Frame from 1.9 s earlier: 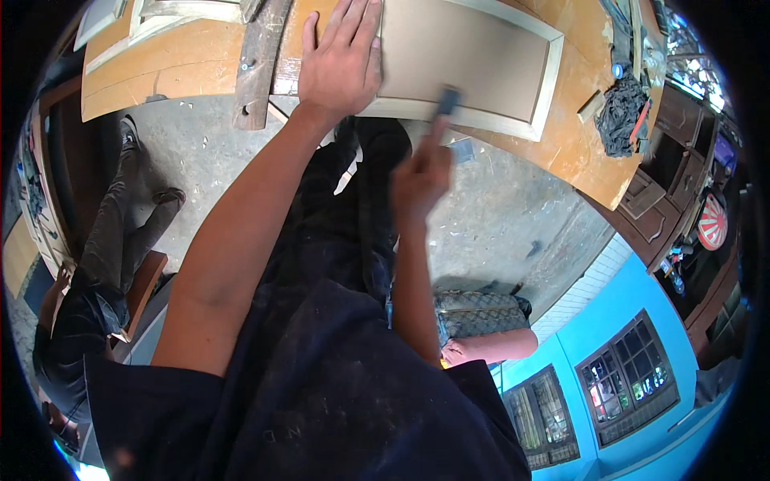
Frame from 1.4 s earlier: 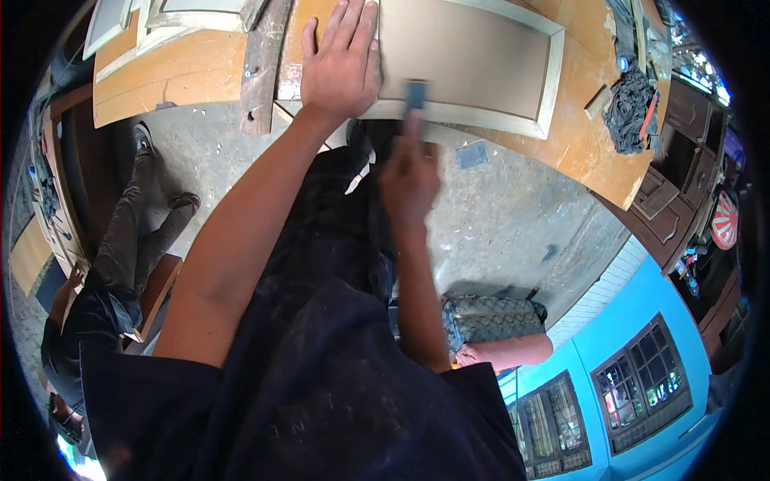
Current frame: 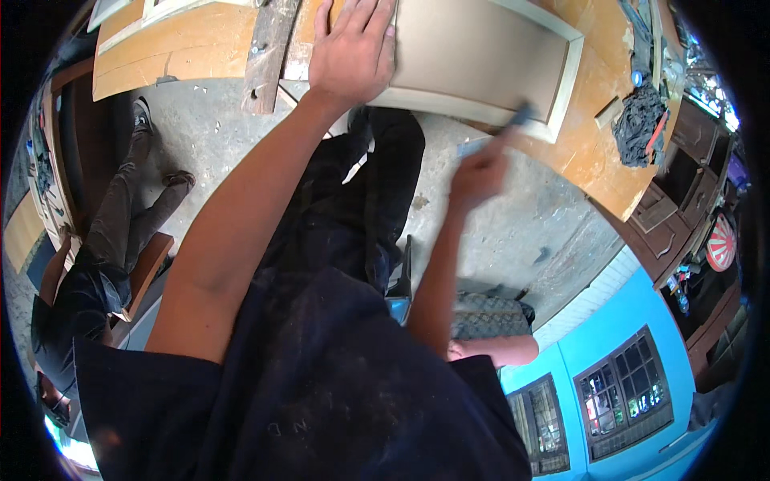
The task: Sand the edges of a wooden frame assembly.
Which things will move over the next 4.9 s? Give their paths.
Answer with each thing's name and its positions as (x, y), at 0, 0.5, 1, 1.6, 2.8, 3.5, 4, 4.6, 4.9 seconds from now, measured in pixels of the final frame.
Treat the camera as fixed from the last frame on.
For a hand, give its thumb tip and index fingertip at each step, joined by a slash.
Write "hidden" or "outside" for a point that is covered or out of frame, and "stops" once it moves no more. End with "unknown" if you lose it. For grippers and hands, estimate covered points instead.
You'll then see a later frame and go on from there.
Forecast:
dark sanding stick: (514, 125) (402, 99) (498, 113) (448, 104) (399, 104) (514, 122) (403, 95) (524, 120) (417, 94)
right hand: (476, 142)/(500, 126) (399, 138)/(418, 103) (472, 139)/(489, 115) (443, 142)/(468, 120) (411, 143)/(427, 110) (478, 141)/(501, 122) (404, 133)/(427, 103) (483, 137)/(506, 118) (399, 137)/(421, 103)

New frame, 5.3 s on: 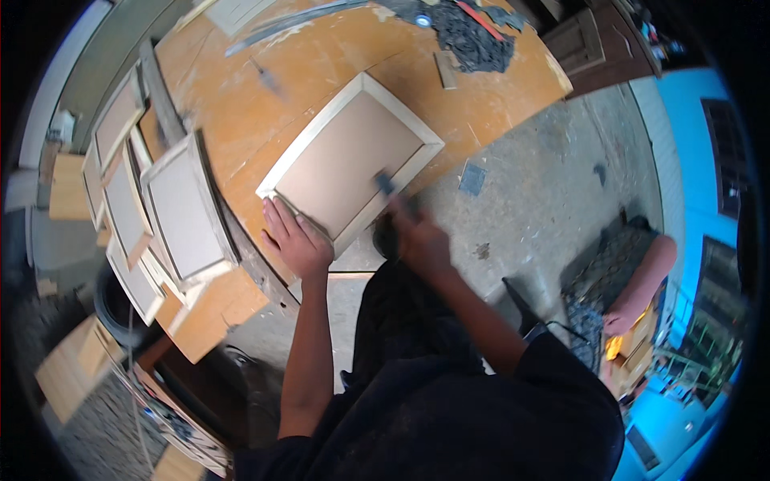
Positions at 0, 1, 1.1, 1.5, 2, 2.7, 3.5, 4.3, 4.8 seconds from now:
dark sanding stick: (390, 191) (414, 174) (361, 233) (363, 231) (376, 208) (360, 227) (369, 215) (366, 217) (357, 233)
right hand: (408, 225)/(397, 194) (417, 215)/(412, 185) (393, 239)/(382, 211) (391, 250)/(376, 219) (401, 237)/(390, 207) (386, 244)/(374, 216) (395, 237)/(382, 207) (396, 239)/(384, 209) (388, 257)/(372, 226)

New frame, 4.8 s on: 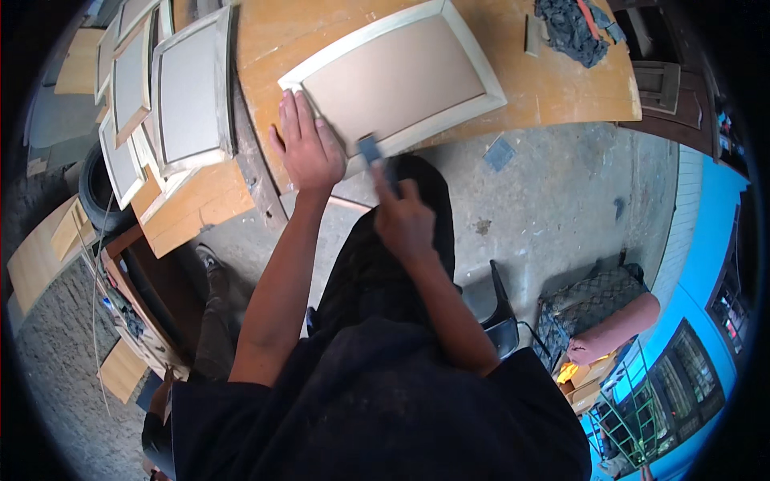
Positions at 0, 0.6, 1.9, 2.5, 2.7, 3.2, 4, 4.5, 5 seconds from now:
wooden frame with brown backing board: (392, 84) (398, 82) hidden (394, 78) (390, 86) (415, 22) outside hidden hidden
dark sanding stick: (374, 160) (500, 105) (398, 156) (566, 151) (531, 98) (522, 3) outside hidden hidden
right hand: (398, 197)/(394, 158) (441, 162)/(447, 127) (408, 188)/(409, 153) (555, 157)/(573, 139) (513, 103)/(526, 99) (503, 25)/(503, 21) (587, 9)/outside unknown

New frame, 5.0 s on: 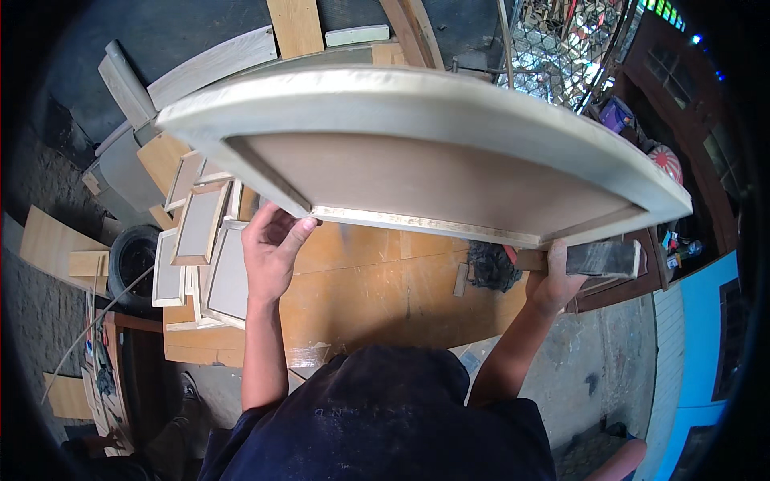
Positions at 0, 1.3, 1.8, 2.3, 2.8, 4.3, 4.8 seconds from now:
wooden frame with brown backing board: (427, 178) (409, 182) (399, 173) (368, 138) (347, 148) (403, 210) (401, 249)
dark sanding stick: (592, 260) (484, 285) (482, 283) (470, 264) (522, 182) (506, 188) (482, 219)
left hand: (313, 219)/(303, 197) (279, 222)/(297, 211) (310, 217)/(292, 194) (401, 263)/(377, 224) (367, 266)/(353, 227) (345, 269)/(346, 256) (360, 334)/(362, 293)
right hand: (551, 243)/(580, 218) (473, 268)/(468, 260) (475, 261)/(475, 254) (443, 251)/(443, 238) (478, 184)/(486, 193) (473, 225)/(471, 192) (455, 246)/(454, 229)

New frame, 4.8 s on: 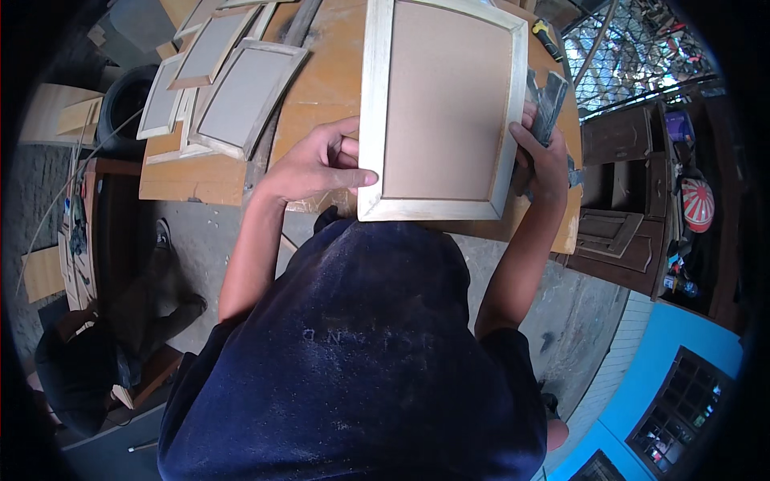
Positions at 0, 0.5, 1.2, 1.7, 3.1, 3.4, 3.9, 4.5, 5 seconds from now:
wooden frame with brown backing board: (445, 106) (397, 126) (384, 140) (377, 138) (393, 152) (396, 160) (395, 164) (391, 170) (395, 164)
dark sanding stick: (547, 113) (517, 152) (455, 232) (422, 178) (427, 223) (429, 212) (388, 220) (391, 216) (405, 215)
left hand: (376, 179)/(391, 132) (363, 184)/(364, 148) (356, 185)/(347, 180) (316, 334)/(358, 296) (381, 165)/(379, 134) (379, 165)/(377, 136) (357, 158)/(347, 130) stops
right hand: (510, 124)/(512, 109) (492, 151)/(494, 152) (437, 234)/(442, 233) (411, 189)/(430, 181) (412, 224)/(437, 214) (412, 229)/(435, 211) (387, 239)/(408, 217) (384, 243)/(402, 217) (382, 241)/(398, 215)

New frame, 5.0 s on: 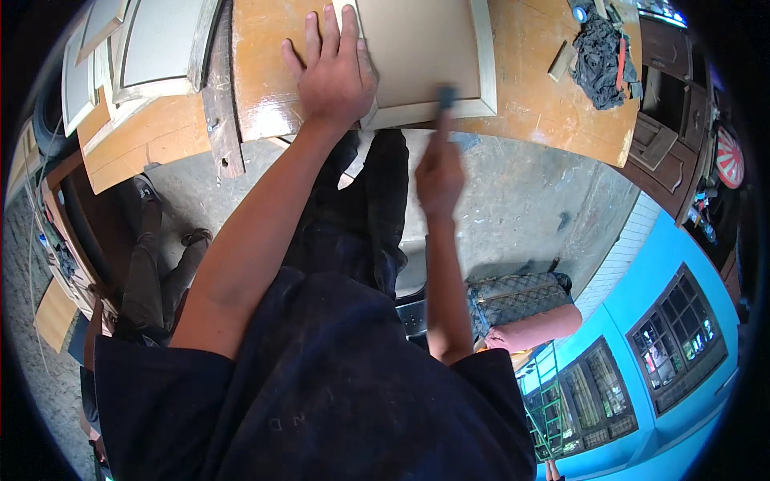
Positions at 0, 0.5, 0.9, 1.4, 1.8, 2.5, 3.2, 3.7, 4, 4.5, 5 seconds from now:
wooden frame with brown backing board: (417, 42) (415, 40) (415, 38) (419, 30) (409, 39) (412, 31) (411, 29) (411, 28) (408, 24) (416, 25) hidden
dark sanding stick: (444, 111) (417, 118) (384, 130) (491, 112) (467, 117) (484, 105) (450, 97) (430, 101) (380, 104) (492, 110) (389, 108)
right hand: (414, 145)/(436, 113) (412, 148)/(437, 117) (384, 161)/(403, 126) (452, 130)/(479, 109) (429, 134)/(461, 113) (435, 127)/(462, 105) (422, 122)/(449, 99) (409, 131)/(433, 104) (384, 140)/(400, 106) (443, 130)/(479, 108) (388, 144)/(407, 111)

